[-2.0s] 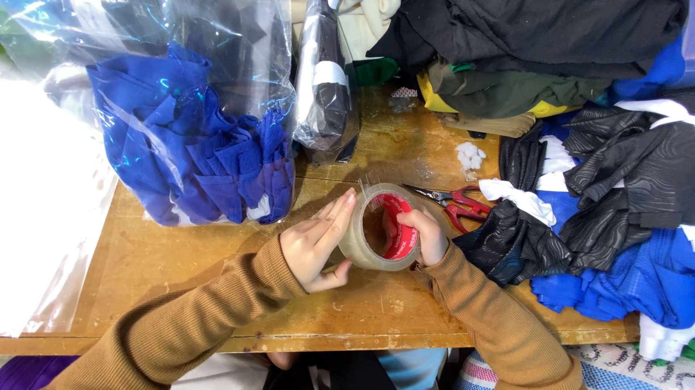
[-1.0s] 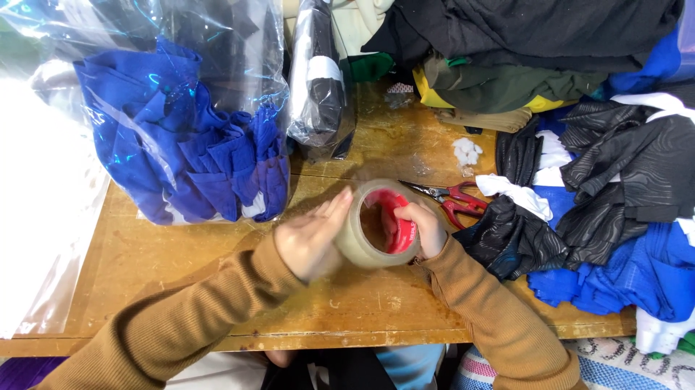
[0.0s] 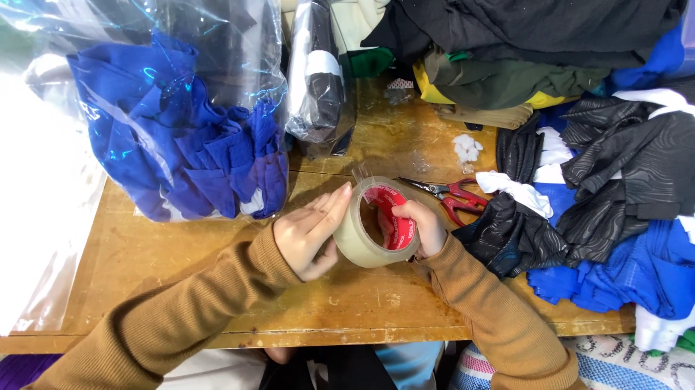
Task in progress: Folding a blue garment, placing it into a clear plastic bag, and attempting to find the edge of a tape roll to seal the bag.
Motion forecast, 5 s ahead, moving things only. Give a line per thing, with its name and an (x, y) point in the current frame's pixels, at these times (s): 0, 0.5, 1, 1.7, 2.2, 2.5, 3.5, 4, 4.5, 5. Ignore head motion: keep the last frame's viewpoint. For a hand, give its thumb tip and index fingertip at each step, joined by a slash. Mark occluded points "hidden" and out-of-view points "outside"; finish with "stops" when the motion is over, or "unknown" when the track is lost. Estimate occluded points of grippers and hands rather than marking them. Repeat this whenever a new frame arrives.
clear tape roll with red core: (376, 222) (376, 223) (375, 223) (376, 222) (377, 222) (377, 222) (383, 232) (404, 253) (414, 216) (422, 131)
left hand: (338, 245)/(355, 194) (346, 258)/(351, 194) (332, 240)/(352, 193) (357, 259)/(350, 190) (350, 254)/(349, 193) (355, 265)/(350, 192) (353, 279)/(346, 188) (309, 233)/(340, 204) (412, 243)/(404, 253) (438, 169)/(430, 141)
right hand: (391, 207)/(387, 211) (392, 204)/(386, 220) (393, 208)/(383, 216) (398, 209)/(391, 223) (398, 207)/(392, 226) (397, 208)/(390, 228) (393, 216)/(384, 237) (404, 209)/(379, 213) (445, 172)/(410, 182) (413, 200)/(456, 166)

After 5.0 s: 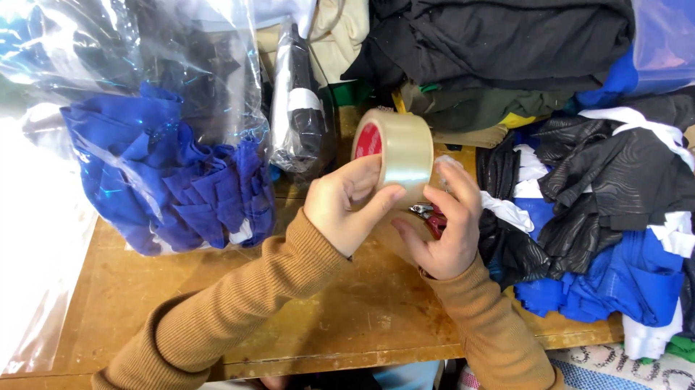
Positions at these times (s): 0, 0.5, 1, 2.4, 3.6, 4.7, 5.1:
clear tape roll with red core: (393, 158) (376, 192) stops
left hand: (410, 193)/(402, 167) (390, 196)/(383, 207) (399, 203)/(401, 204) (399, 199)/(399, 199) (404, 199)/(405, 199) (391, 198)/(395, 198) (391, 203)/(395, 198)
right hand: (391, 223)/(429, 189) (386, 236)/(410, 216) (395, 238)/(415, 226) (394, 227)/(404, 216) (394, 233)/(400, 223) (401, 233)/(394, 231) (398, 234)/(393, 227)

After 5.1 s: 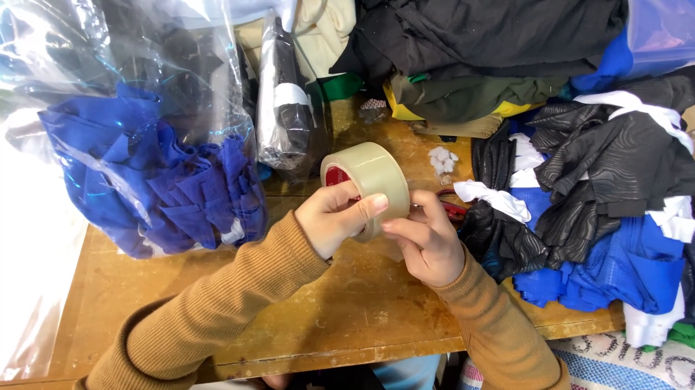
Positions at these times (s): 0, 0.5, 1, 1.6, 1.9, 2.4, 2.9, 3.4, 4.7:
left hand: (382, 199)/(388, 194) (381, 201)/(385, 191) (402, 218)/(400, 206) (407, 229)/(399, 212) (408, 226)/(401, 216) (404, 218)/(389, 228) (403, 216)/(393, 223) (401, 213)/(397, 212) (399, 213)/(397, 208)
right hand: (391, 230)/(385, 224) (398, 232)/(385, 242) (398, 265)/(423, 236) (392, 251)/(402, 238) (398, 256)/(399, 241) (403, 251)/(419, 238) (402, 247)/(415, 234) stops

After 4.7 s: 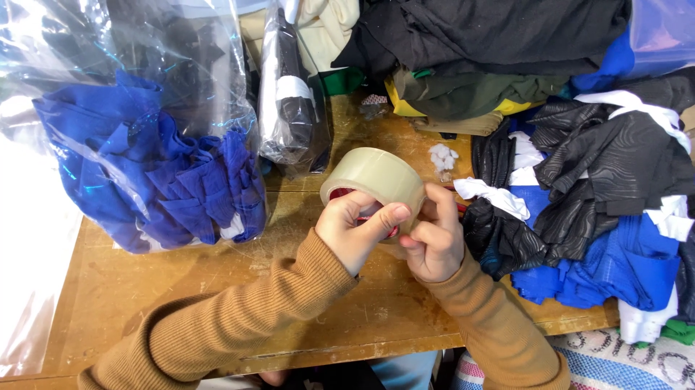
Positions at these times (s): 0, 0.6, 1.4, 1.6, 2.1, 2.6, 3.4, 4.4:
clear tape roll with red core: (372, 192) (375, 190) (369, 207) (368, 209) (369, 210) (366, 211) (370, 219) (373, 226)
left hand: (402, 210)/(400, 205) (408, 212)/(405, 206) (410, 256)/(406, 213) (409, 255)/(405, 215) (412, 256)/(409, 230) (420, 252)/(411, 246) (415, 266)/(411, 232) (421, 273)/(414, 230)
right hand: (408, 241)/(418, 232) (410, 243)/(423, 234) (424, 224)/(425, 224) (427, 222)/(417, 227) (430, 219)/(415, 229) (418, 240)/(425, 225) (420, 243)/(421, 236) (430, 242)/(430, 228)

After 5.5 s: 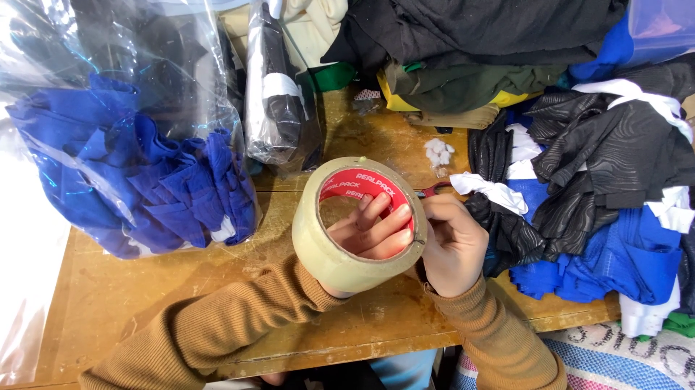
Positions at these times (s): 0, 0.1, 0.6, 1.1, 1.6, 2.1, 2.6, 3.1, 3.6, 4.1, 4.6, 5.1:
clear tape roll with red core: (359, 224) (361, 226) (357, 211) (368, 197) (372, 201) (371, 204) (360, 199) (369, 210) (365, 207) (365, 207) (359, 201) (367, 206)
left hand: (399, 255)/(413, 236) (399, 258)/(415, 237) (402, 260)/(399, 228) (358, 196)/(362, 225) (375, 196)/(368, 228) (373, 197)/(370, 231) (387, 204)/(370, 233) (387, 208)/(372, 240) (380, 197)/(374, 226) (375, 196)/(370, 230) (384, 207)/(372, 233) (376, 197)/(373, 226)
right hand: (412, 212)/(416, 218) (405, 217)/(417, 219) (422, 212)/(420, 222) (415, 231)/(425, 207) (406, 223)/(405, 221) (405, 244)/(421, 220) (405, 221)/(406, 224) (416, 234)/(414, 235) (406, 223)/(408, 211) (405, 231)/(410, 215) (409, 221)/(407, 222) (413, 225)/(413, 224)

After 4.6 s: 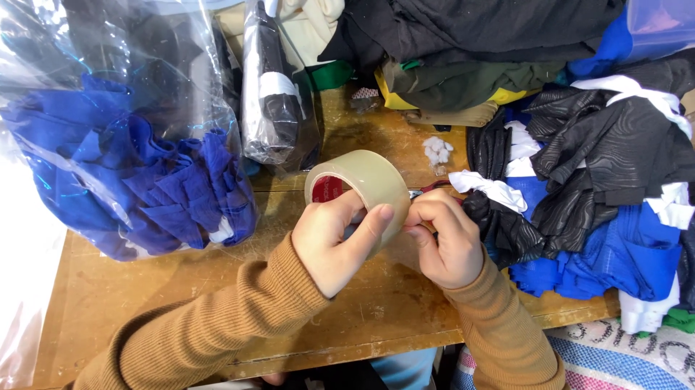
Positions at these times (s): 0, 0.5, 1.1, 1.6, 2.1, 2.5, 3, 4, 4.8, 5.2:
clear tape roll with red core: (357, 200) (365, 205) (359, 201) (364, 207) (371, 218) (368, 211) (353, 200) (367, 219) (373, 231) (379, 237)
left hand: (382, 207)/(371, 232) (374, 196)/(371, 226) (373, 194)/(370, 219) (377, 198)/(369, 227) (384, 203)/(374, 230) (390, 246)/(370, 237) (383, 235)/(367, 226) (387, 252)/(371, 217) (397, 247)/(380, 216) (403, 253)/(384, 227)
right hand: (408, 220)/(405, 222) (412, 225)/(412, 224) (396, 219)/(394, 216) (400, 227)/(403, 223) (400, 247)/(408, 232) (405, 222)/(409, 221) (405, 222)/(405, 226) (424, 202)/(416, 219) (400, 210)/(409, 224) (410, 215)/(418, 227)

